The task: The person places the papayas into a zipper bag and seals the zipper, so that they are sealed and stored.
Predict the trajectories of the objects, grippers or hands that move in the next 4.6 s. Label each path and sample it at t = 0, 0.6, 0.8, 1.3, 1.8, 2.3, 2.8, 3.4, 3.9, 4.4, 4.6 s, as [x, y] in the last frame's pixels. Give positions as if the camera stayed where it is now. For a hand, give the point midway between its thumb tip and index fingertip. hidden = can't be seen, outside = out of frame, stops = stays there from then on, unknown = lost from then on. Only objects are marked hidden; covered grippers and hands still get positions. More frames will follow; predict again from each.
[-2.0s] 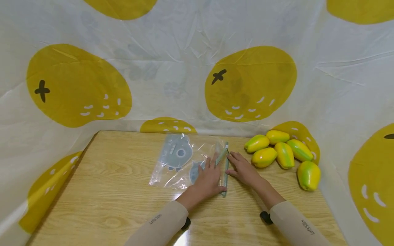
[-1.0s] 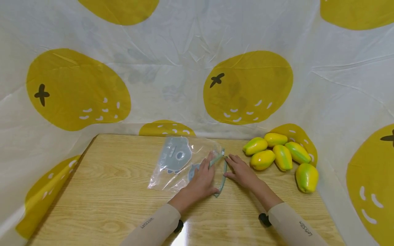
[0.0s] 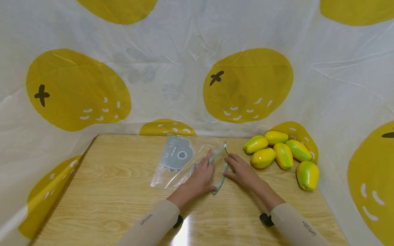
yellow-green papaya: [263, 158] [263, 158] [263, 158] [263, 158] [263, 159] [262, 161] [258, 160] [240, 160] [230, 162] [224, 161] [223, 162]
right hand: [228, 166] [249, 158] [260, 157] [270, 158] [269, 159] [269, 161] [265, 161] [247, 160] [237, 162] [232, 162] [231, 163]

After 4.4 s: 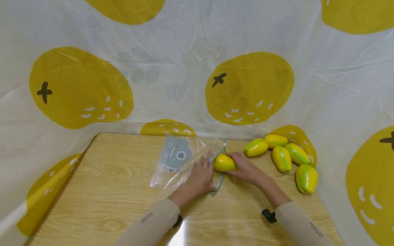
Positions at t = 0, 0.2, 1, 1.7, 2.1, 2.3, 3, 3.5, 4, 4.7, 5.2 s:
yellow-green papaya: [224, 163] [223, 163] [219, 161] [215, 157] [216, 155] [214, 155] [213, 152] [208, 151] stops
right hand: [232, 164] [231, 164] [229, 162] [228, 160] [227, 159] [227, 157] [224, 157] [236, 153] [259, 146] [263, 149] [260, 151]

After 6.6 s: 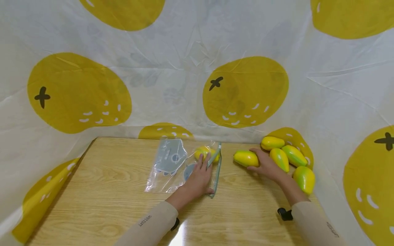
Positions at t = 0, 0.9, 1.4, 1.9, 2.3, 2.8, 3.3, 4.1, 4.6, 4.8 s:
yellow-green papaya: [246, 159] [231, 159] [224, 160] [224, 162] [221, 161] [215, 161] [212, 160] [207, 156] [204, 155] [204, 154]
right hand: [253, 159] [239, 160] [230, 160] [233, 161] [231, 161] [228, 162] [227, 161] [223, 159] [223, 157] [226, 157]

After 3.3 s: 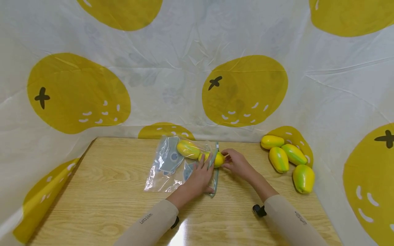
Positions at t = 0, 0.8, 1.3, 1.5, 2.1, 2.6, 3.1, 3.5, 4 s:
yellow-green papaya: [212, 159] [207, 156] [204, 154] stops
right hand: [226, 160] [222, 158] [222, 156] [225, 156] [253, 154] [280, 149] [284, 156] [282, 157] [279, 159]

